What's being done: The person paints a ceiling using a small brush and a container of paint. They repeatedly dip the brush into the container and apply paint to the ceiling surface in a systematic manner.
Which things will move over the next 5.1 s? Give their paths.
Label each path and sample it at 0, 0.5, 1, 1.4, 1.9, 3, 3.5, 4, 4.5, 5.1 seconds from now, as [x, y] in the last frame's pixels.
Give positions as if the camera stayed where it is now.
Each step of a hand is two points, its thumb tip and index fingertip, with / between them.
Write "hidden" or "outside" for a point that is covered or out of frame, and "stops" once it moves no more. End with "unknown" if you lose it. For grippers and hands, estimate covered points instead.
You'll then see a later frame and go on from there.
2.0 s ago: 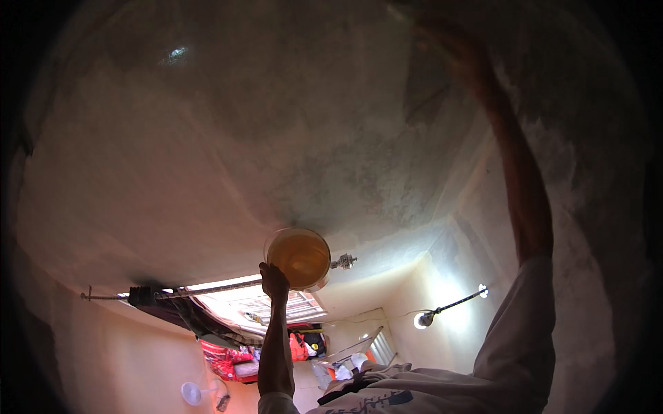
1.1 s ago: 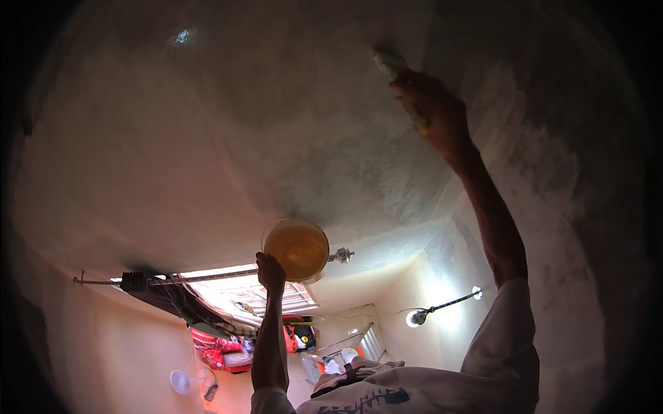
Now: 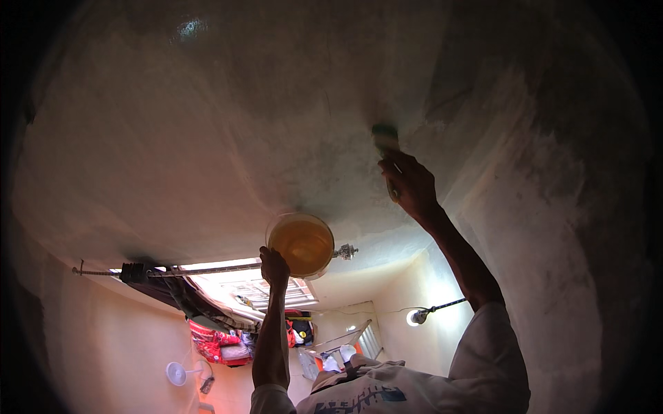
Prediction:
small paintbrush with green bristles: [390, 157] [405, 111] outside outside [402, 179] [376, 280] [374, 289] [332, 238] [303, 237] [306, 234]
right hand: [390, 175]/[385, 165] [410, 125]/[405, 111] outside [420, 9]/outside [405, 193]/[401, 185] [387, 280]/[382, 275] [387, 290]/[381, 284] [332, 242]/[330, 236] [297, 240]/[301, 238] [298, 235]/[305, 233]

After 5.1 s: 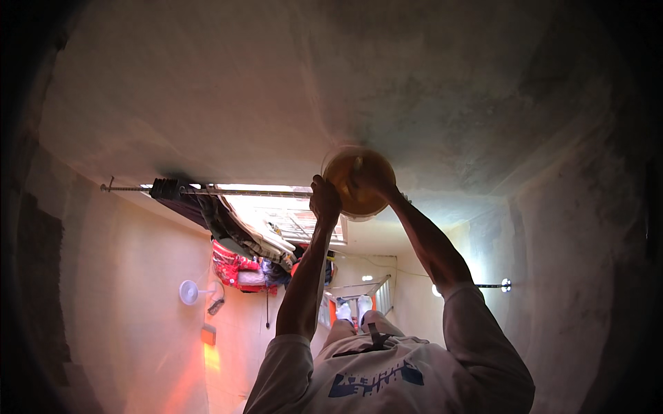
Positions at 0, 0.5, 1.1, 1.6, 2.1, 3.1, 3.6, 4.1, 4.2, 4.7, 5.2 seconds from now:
small paintbrush with green bristles: [357, 174] [363, 178] [528, 120] hidden hidden hidden hidden hidden hidden hidden [589, 34]
right hand: [350, 173]/[356, 172] [357, 179]/[362, 175] [539, 134]/[537, 121] unknown

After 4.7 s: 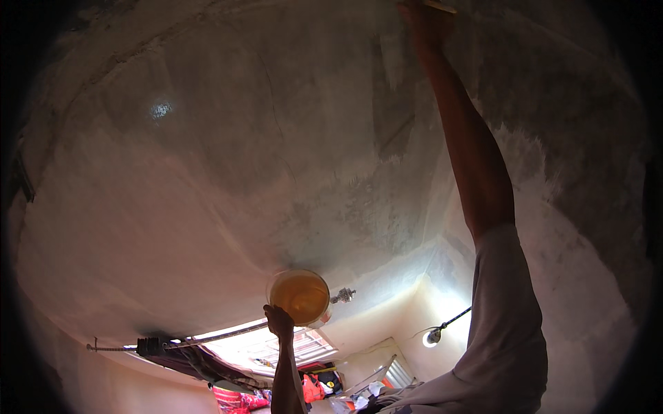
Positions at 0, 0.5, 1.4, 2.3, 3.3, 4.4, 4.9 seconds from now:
small paintbrush with green bristles: [427, 4] [407, 65] [397, 65] [398, 148] [397, 94] [390, 141] [396, 71]
right hand: [405, 4]/[407, 4] [403, 59]/[405, 57] [391, 67]/[394, 66] [396, 150]/[399, 143] [391, 95]/[396, 90] [386, 139]/[391, 140] [387, 74]/[391, 66]

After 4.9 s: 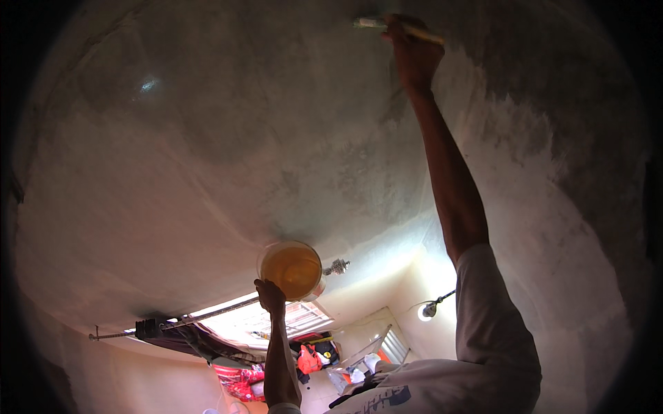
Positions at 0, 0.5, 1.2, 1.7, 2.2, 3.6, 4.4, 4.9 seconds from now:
small paintbrush with green bristles: [398, 29] [393, 156] [407, 109] [406, 165] [419, 105] [422, 153] [422, 164] [426, 71]
right hand: [387, 31]/[392, 24] [390, 161]/[395, 153] [404, 108]/[405, 101] [407, 165]/[410, 158] [419, 99]/[418, 98] [423, 155]/[426, 148] [425, 163]/[427, 159] [424, 67]/[426, 65]

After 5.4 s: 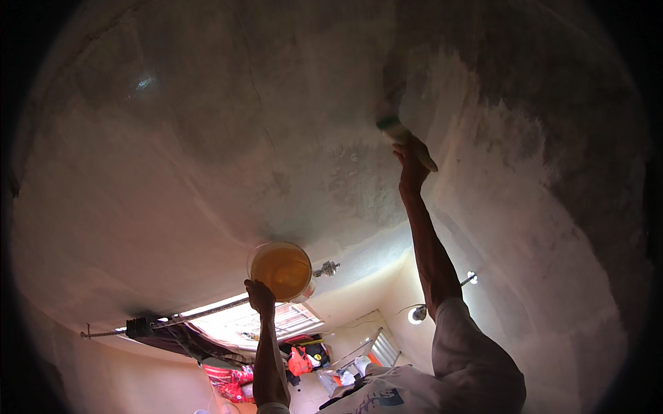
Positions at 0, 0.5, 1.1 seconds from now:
small paintbrush with green bristles: [407, 141] [399, 62] [391, 161]
right hand: [405, 143]/[409, 137] [398, 61]/[400, 61] [389, 162]/[394, 155]

